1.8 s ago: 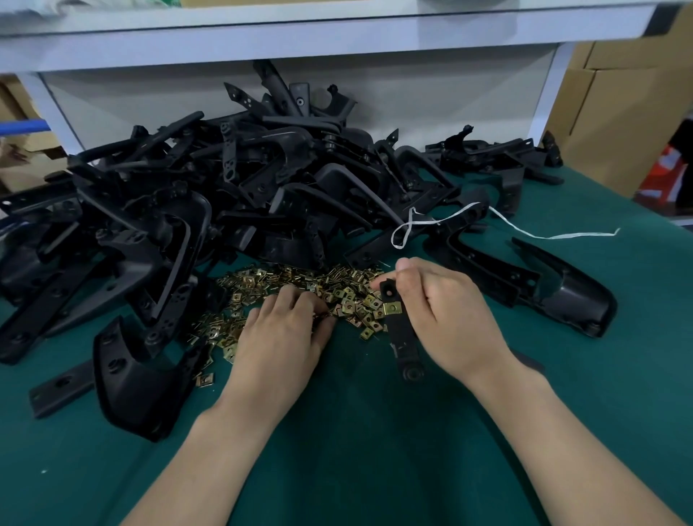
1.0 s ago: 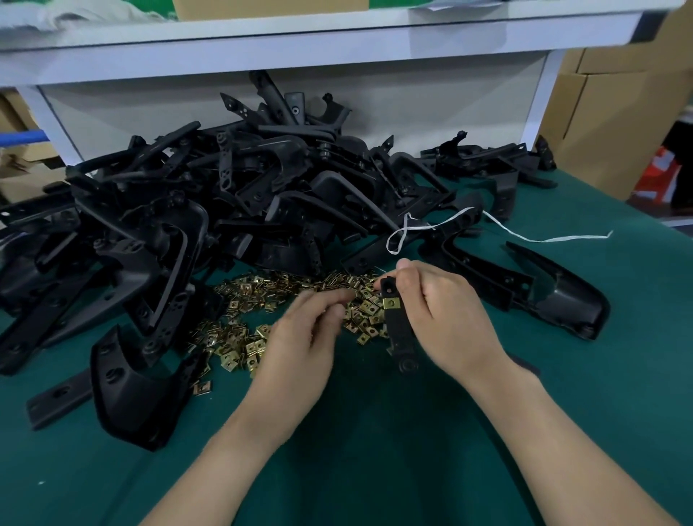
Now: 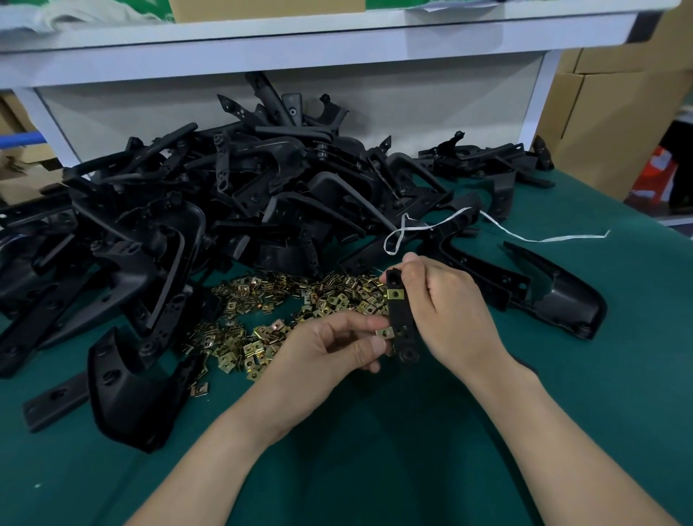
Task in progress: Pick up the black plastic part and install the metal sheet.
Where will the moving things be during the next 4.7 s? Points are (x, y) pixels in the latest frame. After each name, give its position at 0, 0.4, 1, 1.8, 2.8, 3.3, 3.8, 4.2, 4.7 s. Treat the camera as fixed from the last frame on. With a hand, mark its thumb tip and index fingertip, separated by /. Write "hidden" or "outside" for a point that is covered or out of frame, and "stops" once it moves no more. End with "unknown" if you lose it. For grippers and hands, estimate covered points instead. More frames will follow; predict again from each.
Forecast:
black plastic bracket: (402, 316) (401, 316) (399, 319) (395, 327) (397, 324) (398, 323) (398, 324) (396, 325) (392, 330)
small brass metal clip: (386, 333) (386, 334) (387, 338) (388, 346) (390, 343) (390, 342) (389, 343) (391, 346) (393, 349)
left hand: (383, 343)/(392, 324) (383, 342)/(390, 329) (381, 340)/(390, 340) (382, 342)/(386, 355) (381, 332)/(387, 361) (382, 333)/(388, 357) (380, 341)/(395, 353) (384, 344)/(394, 357) (384, 348)/(394, 368)
right hand: (414, 254)/(397, 289) (415, 253)/(397, 289) (413, 254)/(387, 277) (401, 262)/(382, 281) (408, 257)/(382, 274) (407, 256)/(383, 275) (407, 256)/(383, 280) (405, 258)/(381, 280) (399, 265)/(377, 283)

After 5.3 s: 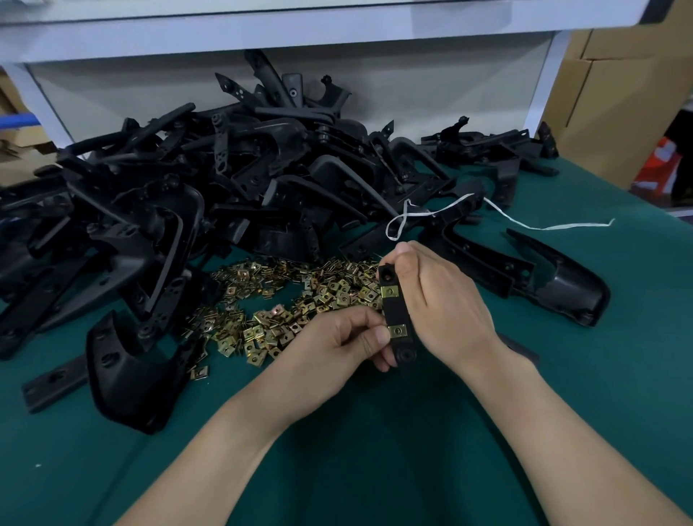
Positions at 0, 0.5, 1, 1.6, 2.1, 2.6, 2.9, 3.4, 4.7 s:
black plastic bracket: (395, 311) (395, 310) (394, 311) (393, 315) (396, 311) (394, 313) (393, 314) (389, 318) (384, 328)
small brass metal clip: (397, 331) (397, 330) (398, 332) (397, 335) (397, 330) hidden hidden hidden (386, 345)
left hand: (388, 330)/(395, 351) (385, 329)/(393, 351) (395, 320)/(398, 349) (393, 327)/(397, 355) (375, 309)/(399, 340) (401, 331)/(398, 356) (404, 331)/(397, 359) (397, 336)/(403, 347) (367, 311)/(383, 321)
right hand: (405, 245)/(381, 269) (405, 246)/(382, 271) (404, 248)/(382, 269) (401, 250)/(379, 271) (406, 246)/(382, 270) (404, 249)/(379, 270) (400, 250)/(381, 276) (400, 253)/(384, 282) (386, 259)/(375, 288)

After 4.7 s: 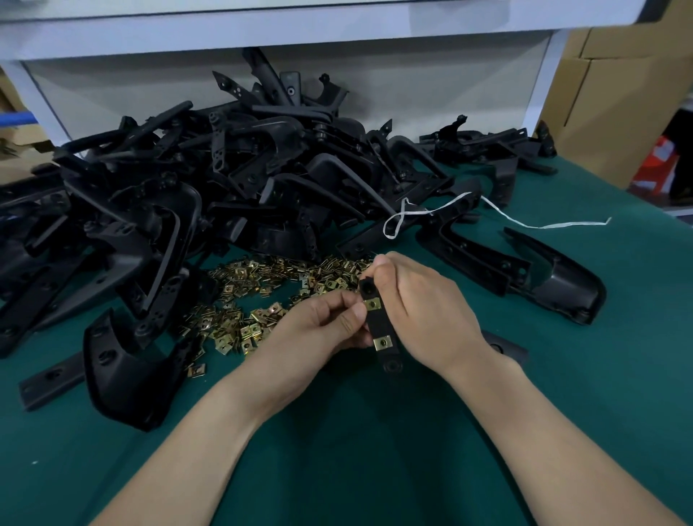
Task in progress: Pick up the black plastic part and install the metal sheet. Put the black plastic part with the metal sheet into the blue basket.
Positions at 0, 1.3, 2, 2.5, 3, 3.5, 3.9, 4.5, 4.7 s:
black plastic bracket: (381, 325) (396, 328) (378, 351) (365, 356) (378, 360) (355, 356) (407, 392) outside hidden
small brass metal clip: (382, 343) (388, 258) (366, 285) (356, 287) (362, 292) (352, 293) hidden hidden hidden
left hand: (364, 309)/(380, 319) (309, 277)/(343, 282) (311, 281)/(338, 279) (327, 294)/(332, 290) (331, 294)/(342, 299) (292, 286)/(321, 282) (361, 327)/(401, 328) outside outside
right hand: (383, 257)/(372, 286) (391, 260)/(383, 287) (369, 277)/(353, 284) (355, 286)/(347, 294) (357, 296)/(355, 304) (363, 325)/(352, 316) (413, 462)/(399, 400) outside outside

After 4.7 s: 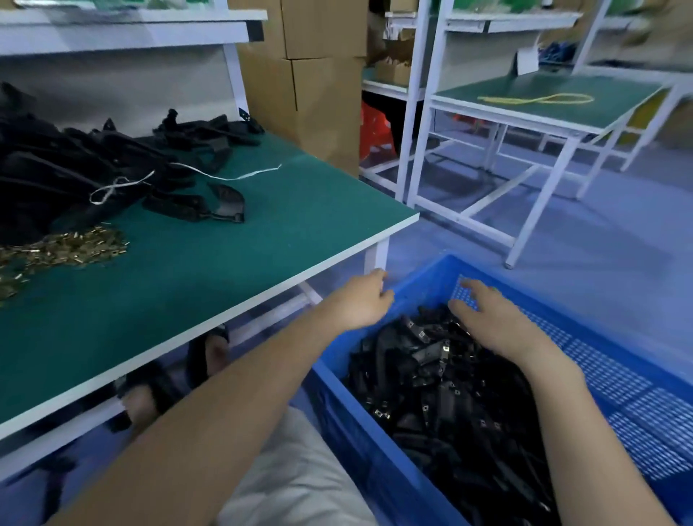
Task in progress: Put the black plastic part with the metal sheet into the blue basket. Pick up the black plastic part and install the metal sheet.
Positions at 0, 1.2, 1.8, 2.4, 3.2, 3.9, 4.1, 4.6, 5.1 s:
black plastic bracket: hidden outside outside outside (17, 257) (85, 226) (98, 232) (95, 234) (87, 232)
left hand: (387, 289)/(382, 277) outside outside outside outside (98, 244)/(95, 246) (44, 237)/(50, 235) (51, 261)/(46, 256) (35, 265)/(30, 259)
right hand: (448, 303)/(459, 280) (93, 250)/(85, 234) (81, 216)/(64, 204) outside (95, 251)/(73, 192) (84, 203)/(99, 229) (91, 210)/(110, 232) (91, 212)/(110, 236) (85, 211)/(105, 236)

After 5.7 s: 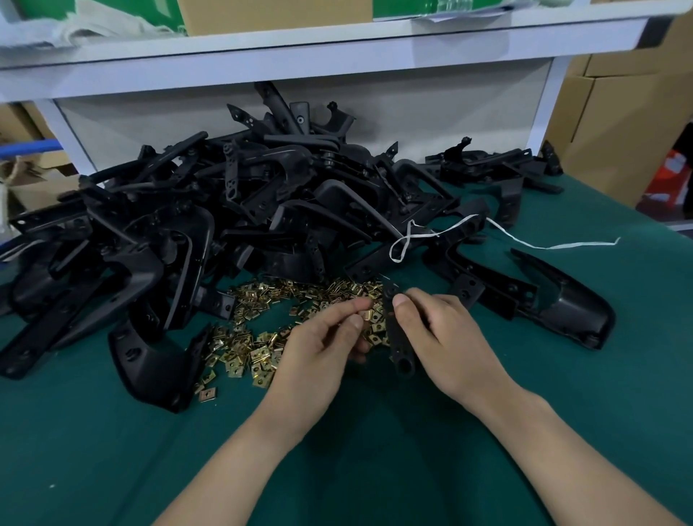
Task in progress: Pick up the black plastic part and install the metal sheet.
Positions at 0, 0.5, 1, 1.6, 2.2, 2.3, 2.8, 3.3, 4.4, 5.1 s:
black plastic bracket: (401, 331) (400, 329) (401, 331) (402, 334) (399, 341) (399, 341) (400, 341) (398, 341) (411, 330) (415, 320)
small brass metal clip: hidden (380, 324) (378, 320) (374, 317) (386, 324) (386, 324) (388, 323) (387, 323) (402, 306) (408, 297)
small brass metal clip: hidden hidden hidden hidden hidden hidden hidden hidden (328, 331) (348, 313)
left hand: (357, 319)/(375, 302) (372, 326)/(386, 310) (370, 322)/(389, 318) (371, 316)/(391, 338) (369, 316)/(391, 342) (372, 318)/(393, 342) (377, 317)/(392, 343) (372, 319)/(389, 344) (333, 334)/(324, 325) (351, 316)/(366, 300)
right hand: (399, 296)/(400, 328) (400, 295)/(400, 328) (399, 294)/(401, 328) (405, 293)/(407, 333) (403, 296)/(408, 332) (402, 296)/(407, 332) (404, 294)/(404, 328) (404, 295)/(406, 329) (422, 282)/(412, 322) (428, 277)/(416, 317)

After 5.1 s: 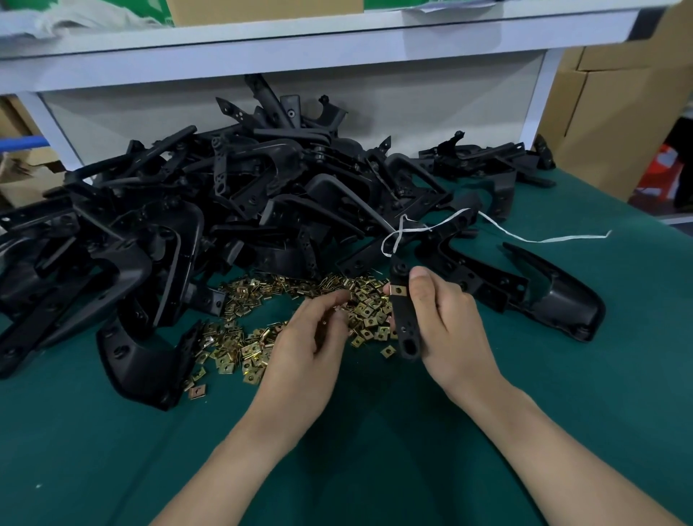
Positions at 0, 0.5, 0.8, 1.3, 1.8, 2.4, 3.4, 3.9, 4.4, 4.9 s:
small brass metal clip: (339, 308) (347, 308) (352, 308) (361, 307) (371, 317) hidden hidden (386, 328) (390, 333) (390, 336)
left hand: (342, 310)/(357, 295) (357, 321)/(357, 317) (352, 315)/(365, 308) (357, 316)/(369, 294) (362, 317)/(378, 317) (367, 315)/(379, 345) (373, 322)/(386, 329) (375, 335)/(384, 317) (381, 339)/(392, 322) (381, 340)/(390, 324)

